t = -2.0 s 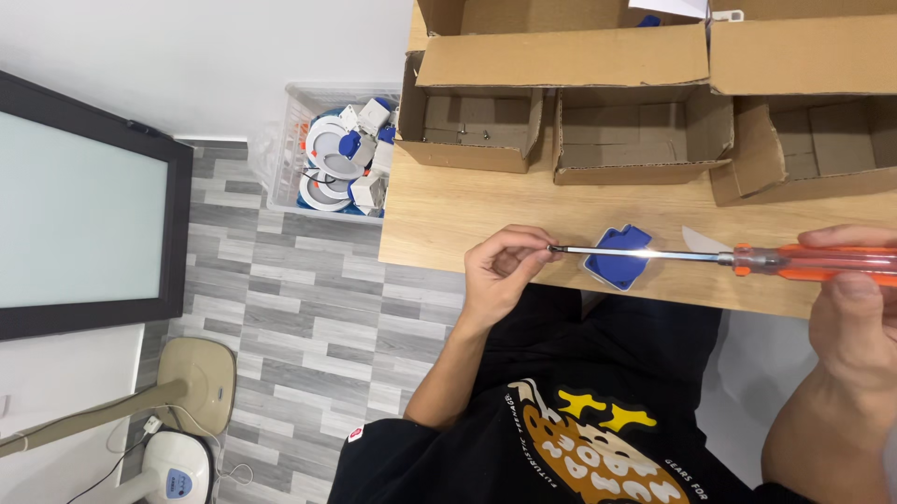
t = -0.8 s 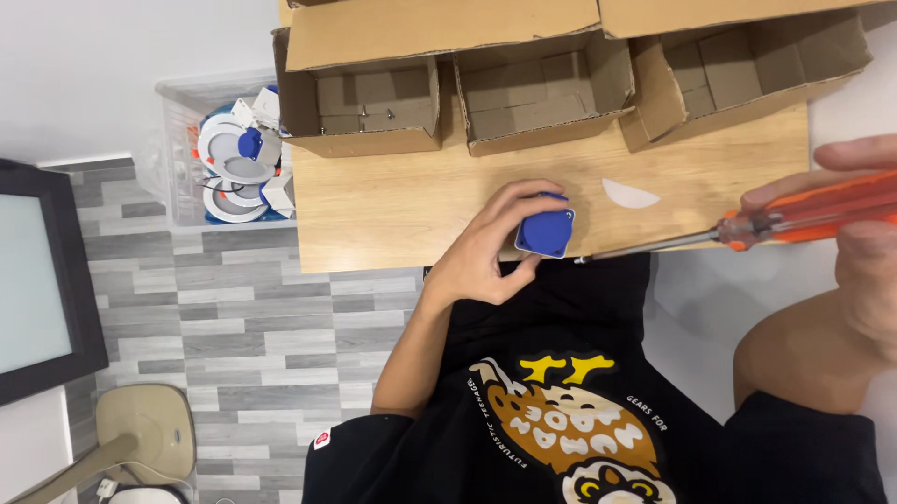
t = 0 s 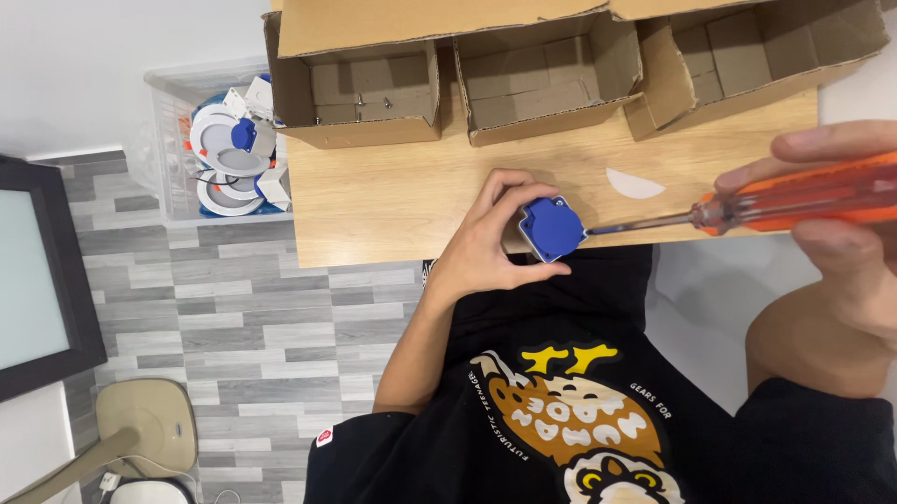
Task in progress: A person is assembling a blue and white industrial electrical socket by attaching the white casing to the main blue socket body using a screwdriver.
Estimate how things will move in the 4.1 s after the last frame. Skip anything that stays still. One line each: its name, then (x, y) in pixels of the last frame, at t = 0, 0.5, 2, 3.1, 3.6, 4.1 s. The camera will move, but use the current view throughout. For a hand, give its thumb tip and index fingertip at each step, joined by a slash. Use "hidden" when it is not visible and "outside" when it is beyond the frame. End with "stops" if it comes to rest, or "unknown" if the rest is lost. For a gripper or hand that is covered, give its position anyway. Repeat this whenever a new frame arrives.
orange-handled screwdriver: (736, 213) (717, 217) (705, 217) (706, 218) (689, 228) (695, 226)
right hand: (808, 211)/(777, 142) (721, 225)/(720, 173) (631, 256)/(772, 147) (730, 217)/(755, 175) (697, 224)/(677, 239) (650, 280)/(720, 175)

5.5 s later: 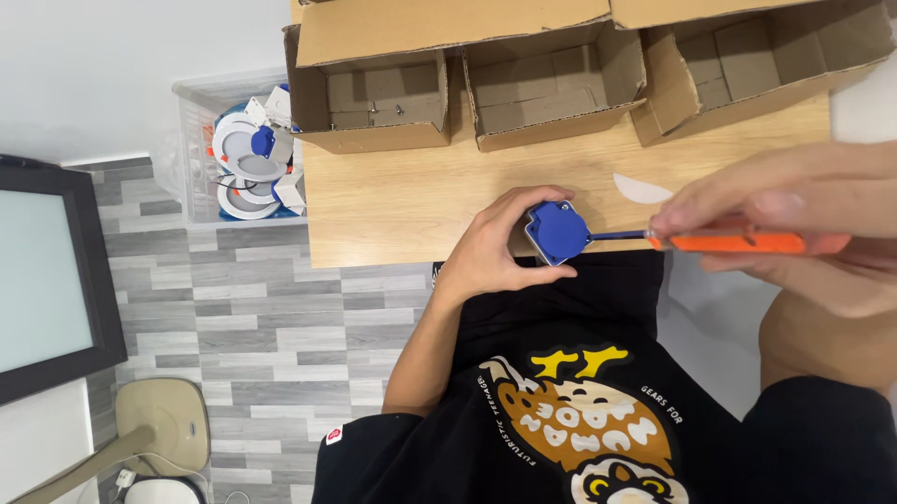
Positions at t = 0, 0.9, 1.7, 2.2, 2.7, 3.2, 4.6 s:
orange-handled screwdriver: (694, 239) (698, 234) (681, 245) (669, 247) (671, 260) (683, 206) (590, 116)
blue and white industrial socket: (558, 232) (558, 233) (558, 233) (558, 234) (560, 233) (560, 231) (574, 205)
left hand: (577, 277)/(565, 199) (578, 277)/(567, 201) (576, 278)/(565, 200) (577, 280)/(565, 202) (579, 278)/(567, 202) (579, 284)/(563, 201) (564, 233)/(543, 173)
right hand: (766, 205)/(685, 228) (743, 237)/(727, 181) (707, 262)/(674, 228) (666, 268)/(679, 222) (721, 280)/(651, 222) (654, 252)/(700, 167) (667, 140)/(656, 83)

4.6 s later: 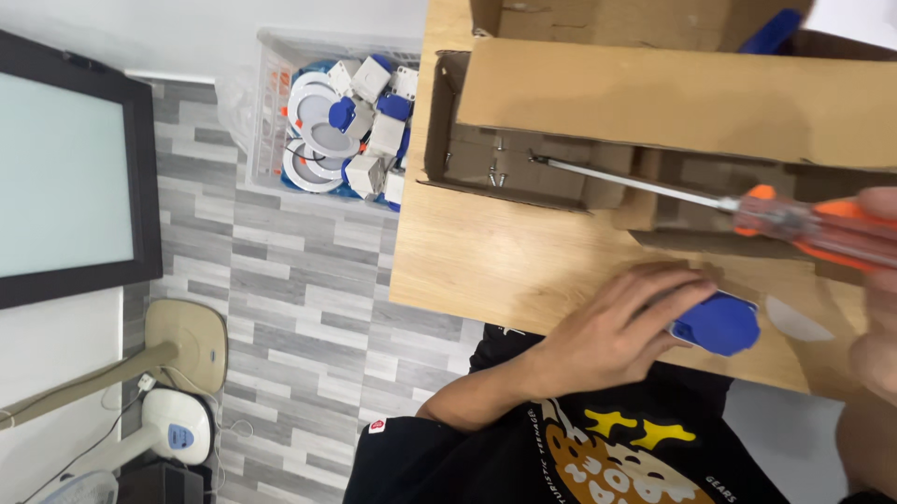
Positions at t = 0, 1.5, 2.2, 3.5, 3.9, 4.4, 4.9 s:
orange-handled screwdriver: (757, 213) (848, 321) (823, 403) outside outside outside outside
small metal screw: hidden hidden (762, 303) hidden (738, 305) stops
small metal screw: hidden (597, 227) (612, 334) (725, 353) (837, 415) outside (843, 422)
left hand: (685, 338)/(701, 288) (585, 303)/(606, 258) (607, 337)/(613, 321) (690, 358)/(754, 318) (712, 370)/(749, 303) (731, 390)/(746, 307) (731, 389)/(746, 311)
right hand: (855, 278)/(868, 206) outside outside outside outside outside outside

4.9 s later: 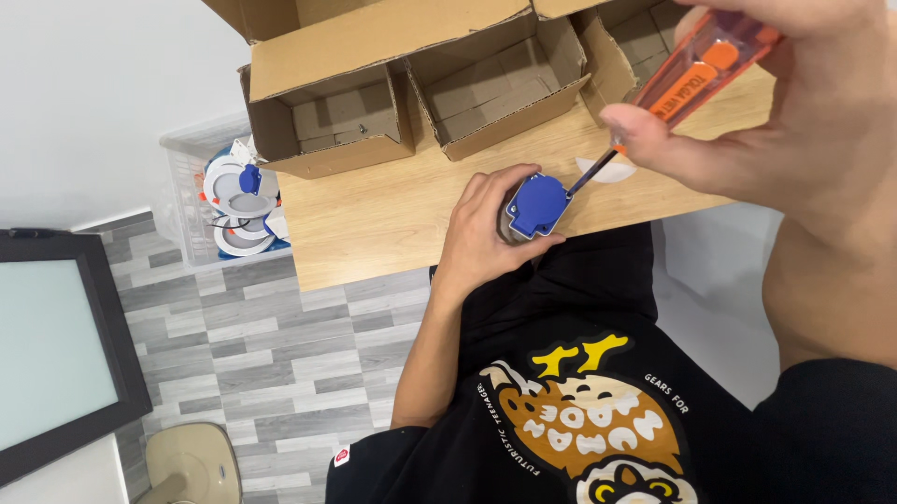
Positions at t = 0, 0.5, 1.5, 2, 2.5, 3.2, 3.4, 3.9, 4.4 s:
orange-handled screwdriver: (659, 106) (665, 135) (653, 138) (651, 142) (642, 152) (645, 138) (644, 135) (640, 135) (628, 139)
right hand: (597, 115)/(691, 60) (695, 124)/(682, 41) (677, 143)/(657, 50) (562, 175)/(641, 78) (652, 166)/(632, 85) (660, 153)/(637, 41) (640, 163)/(638, 53) (555, 142)/(604, 74) (643, 150)/(589, 66)

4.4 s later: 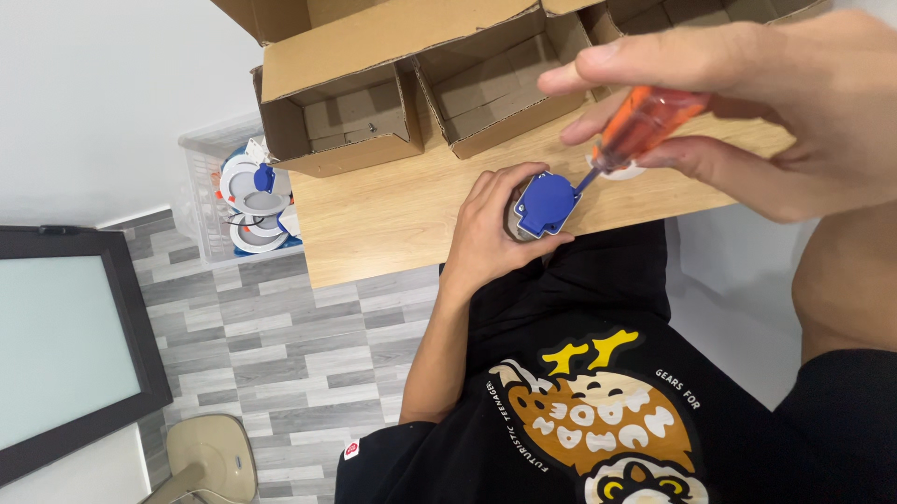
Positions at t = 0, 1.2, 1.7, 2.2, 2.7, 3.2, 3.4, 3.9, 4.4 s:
orange-handled screwdriver: (631, 136) (636, 141) (627, 152) (637, 145) (636, 142) (666, 146) (699, 185) (621, 86) (432, 78)
right hand: (647, 146)/(588, 62) (643, 165)/(607, 70) (614, 172)/(589, 96) (619, 199)/(602, 97) (591, 112)/(651, 57) (639, 111)/(688, 43) (663, 149)/(713, 133) (678, 71)/(667, 50) (441, 83)/(437, 42)

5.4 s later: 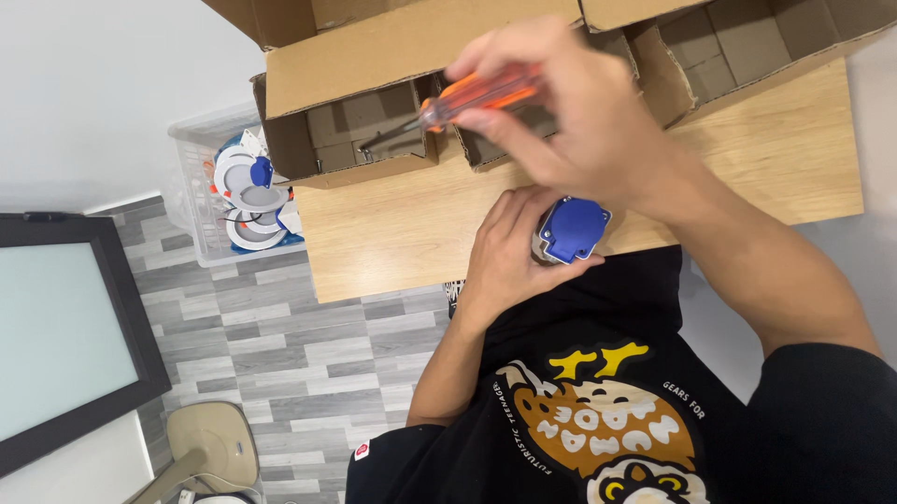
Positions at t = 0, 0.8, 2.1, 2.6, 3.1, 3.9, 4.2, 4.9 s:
orange-handled screwdriver: (448, 108) (610, 125) (654, 242) (650, 243) (647, 246) (788, 238) (793, 232) (755, 211)
small metal screw: (568, 199) (565, 204) (565, 204) (565, 204) (565, 204) (559, 207) (551, 214) (536, 230)
small metal screw: (605, 216) (606, 220) (606, 220) (606, 220) (606, 220) (597, 222) (594, 212) (574, 206)
small metal screw: (366, 153) (388, 169) (458, 272) (456, 278) (463, 292) (589, 297) (601, 272) (601, 278)
left hand: (601, 260)/(564, 189) (472, 239)/(466, 203) (456, 272)/(457, 265) (458, 277)/(461, 270) (467, 292)/(463, 286) (563, 283)/(579, 233) (558, 273)/(573, 221) (589, 277)/(571, 213)
right hand: (467, 118)/(476, 58) (701, 111)/(762, 87) (738, 242)/(796, 214) (735, 242)/(791, 214) (727, 239)/(772, 209) outside outside (818, 215)/outside

